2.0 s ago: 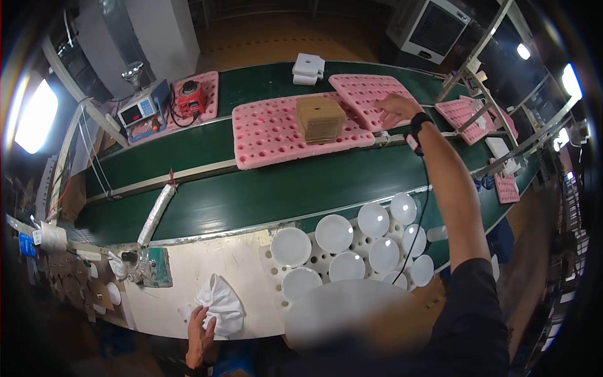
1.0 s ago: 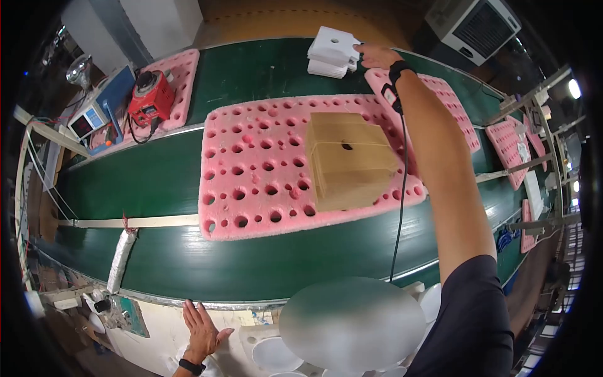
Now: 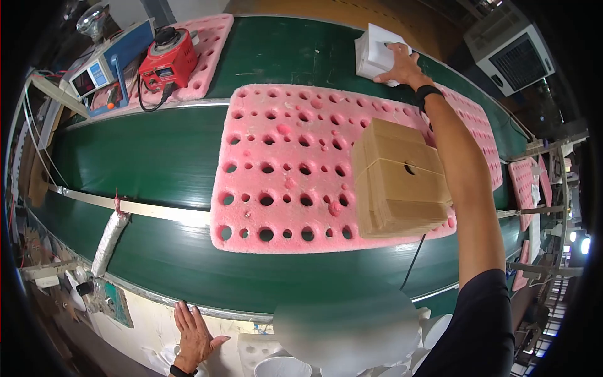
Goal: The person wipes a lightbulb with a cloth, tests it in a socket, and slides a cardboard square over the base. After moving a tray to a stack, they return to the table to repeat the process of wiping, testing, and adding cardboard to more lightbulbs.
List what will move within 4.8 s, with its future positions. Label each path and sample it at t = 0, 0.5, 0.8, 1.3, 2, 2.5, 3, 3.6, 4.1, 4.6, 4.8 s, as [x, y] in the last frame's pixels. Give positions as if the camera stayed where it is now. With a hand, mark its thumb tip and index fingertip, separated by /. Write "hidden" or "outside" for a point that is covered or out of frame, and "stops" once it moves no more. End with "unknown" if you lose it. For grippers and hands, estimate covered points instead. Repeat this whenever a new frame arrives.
stack of cardboard squares: [379, 54] [375, 62] [371, 65] [371, 66] [369, 65] [386, 33] outside outside hidden outside outside
right hand: [379, 81]/[387, 44] [383, 71]/[391, 47] [381, 81]/[388, 55] [390, 59]/[392, 73] [397, 62]/[384, 67] [418, 25]/[415, 16] unknown

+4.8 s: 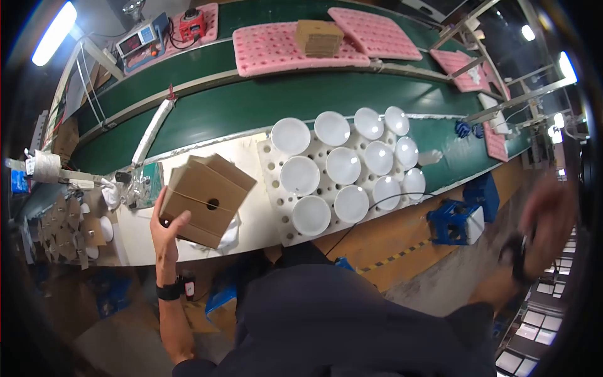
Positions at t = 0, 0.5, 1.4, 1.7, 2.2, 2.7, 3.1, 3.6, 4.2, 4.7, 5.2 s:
stack of cardboard squares: [208, 201] [247, 243] [191, 178] [226, 153] stops
yellow rubber band: [198, 201] [239, 242] [273, 276] [295, 280] hidden hidden hidden hidden hidden hidden hidden
white cloth: [226, 236] [226, 236] [226, 236] [226, 236] [226, 236] [226, 236] [226, 236] [216, 213] [229, 211] stops
left hand: [185, 213]/[167, 187] [236, 263]/[214, 228] [161, 186]/[172, 174] [208, 145]/[212, 139] [229, 210]/[231, 196] [298, 192]/[282, 171] [255, 203]/[244, 191] [223, 230]/[225, 221] [182, 231]/[178, 222] [188, 221]/[189, 209] [202, 238]/[201, 222]
right hand: [532, 209]/[523, 184] [244, 265]/[250, 258] [277, 272]/[277, 266] [308, 281]/[305, 279] [342, 237]/[342, 228] [330, 234]/[329, 224] [333, 234]/[332, 224] [321, 252]/[319, 245] [236, 220]/[242, 207] [277, 183]/[309, 157] [280, 176]/[307, 147]

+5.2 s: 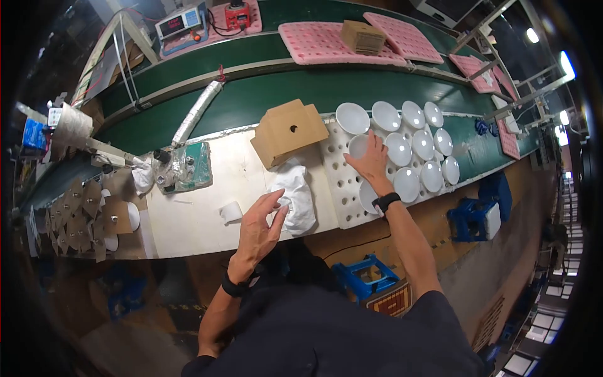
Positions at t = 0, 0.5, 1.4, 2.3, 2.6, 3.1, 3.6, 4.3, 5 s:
small white sponge: [231, 212] [231, 212] [231, 212] [231, 212] [231, 212] [194, 220] [220, 219] [232, 219] [219, 204]
white lightbulb: [362, 148] [306, 212] [180, 239] [191, 230] [188, 229] [185, 221] [199, 225] stops
left hand: [283, 208]/[282, 190] [268, 269]/[266, 206] [130, 237]/[179, 233] [151, 241]/[177, 222] [156, 235]/[173, 226] [162, 230]/[169, 217] [192, 239]/[177, 218] [174, 230]/[178, 221] [215, 264]/[174, 203]
right hand: [345, 156]/[369, 129] [355, 188]/[286, 176] [205, 222]/[202, 213] [252, 222]/[252, 216] [234, 224]/[228, 208] [194, 229]/[183, 212] [210, 216]/[211, 202] [220, 211]/[227, 206] [205, 197]/[213, 189]

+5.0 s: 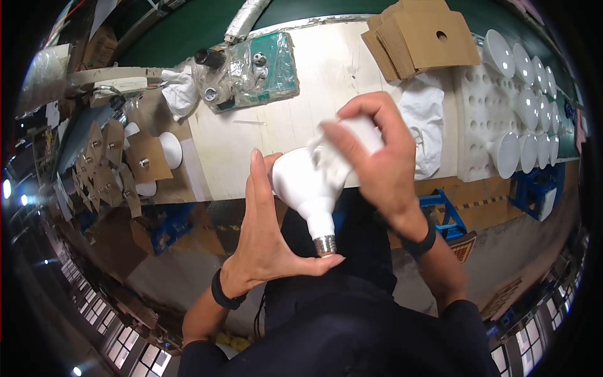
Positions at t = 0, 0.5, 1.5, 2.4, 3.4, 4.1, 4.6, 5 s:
white cloth: [423, 123] [423, 123] [351, 208] [324, 142] [358, 173] [345, 220] [340, 171] [407, 132]
small white sponge: [349, 146] [311, 190] hidden hidden hidden hidden hidden [344, 138]
white lightbulb: [308, 188] [306, 158] [315, 210] [273, 209] [274, 270] [333, 209] [301, 180] [188, 236]
left hand: [333, 254]/[253, 149] [226, 169]/[296, 163] [359, 260]/[275, 160] [197, 209]/[258, 156] [133, 273]/[216, 168] [272, 246]/[290, 138] [241, 178]/[269, 137] [107, 262]/[143, 150]
right hand: [325, 135]/[343, 118] [310, 192]/[327, 183] [350, 214]/[339, 154] [281, 109]/[267, 110] [336, 271]/[362, 278] [260, 202]/[255, 170] [320, 265]/[302, 243] [406, 132]/[406, 112]

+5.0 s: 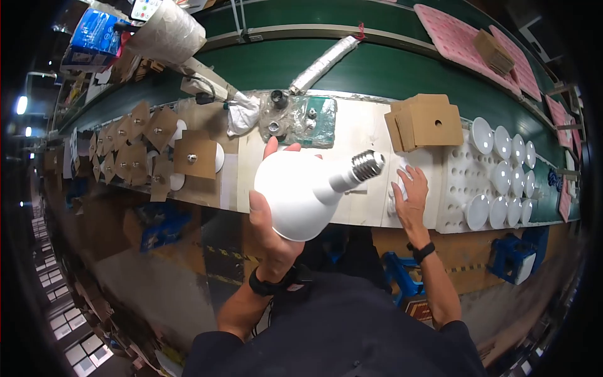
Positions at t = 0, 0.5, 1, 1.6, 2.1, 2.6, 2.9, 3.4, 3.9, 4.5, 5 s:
white cloth: [401, 189] [411, 193] [411, 193] [411, 193] [411, 193] [411, 193] [411, 193] [408, 201] [370, 172] [386, 184] [411, 199]
small white sponge: [358, 188] [358, 188] [358, 188] [358, 188] [353, 183] [328, 181] [337, 199] [360, 179] stops
white lightbulb: [303, 191] [301, 194] [368, 204] [349, 230] [311, 201] [324, 188] [326, 179] [320, 188] [346, 184] [363, 178] [399, 198]
left hand: [243, 188]/[274, 142] [238, 211]/[261, 137] [340, 254]/[334, 175] [326, 206]/[340, 208] [283, 198]/[284, 186] [304, 192]/[292, 171] [309, 189]/[290, 165] [306, 201]/[279, 173] [364, 208]/[320, 160] [311, 149]/[348, 145] [359, 218]/[346, 151]
right hand: [401, 184]/[403, 171] [349, 187]/[315, 178] [416, 179]/[367, 161] [355, 183]/[329, 215] [350, 183]/[363, 172] [332, 183]/[343, 171] [341, 195]/[356, 183] [407, 199]/[414, 185] [369, 174]/[372, 152] [368, 218]/[360, 202] [413, 186]/[417, 179]

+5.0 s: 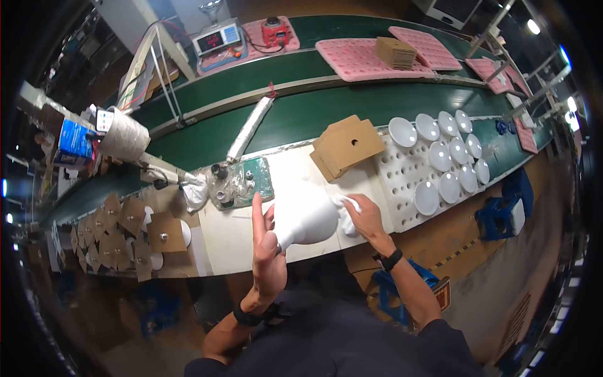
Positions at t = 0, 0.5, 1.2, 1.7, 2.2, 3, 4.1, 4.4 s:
white cloth: [348, 214] [358, 200] stops
white lightbulb: [304, 214] [350, 213] [392, 193] [403, 190] [419, 200] [360, 197] [248, 247] [257, 169]
single cardboard square: hidden hidden hidden hidden [357, 137] [334, 181] [188, 246] [225, 256]
left hand: [268, 235]/[259, 195] [321, 210]/[314, 188] [383, 184]/[361, 170] [379, 173]/[357, 152] [363, 163]/[356, 135] [340, 216]/[331, 196] [190, 259]/[194, 258] [227, 265]/[223, 251]
right hand: [345, 203]/[348, 196] [394, 193]/[350, 185] [424, 172]/[383, 171] [430, 168]/[391, 168] [443, 184]/[416, 180] [379, 176]/[357, 169] [250, 235]/[257, 220] [243, 175]/[257, 150]

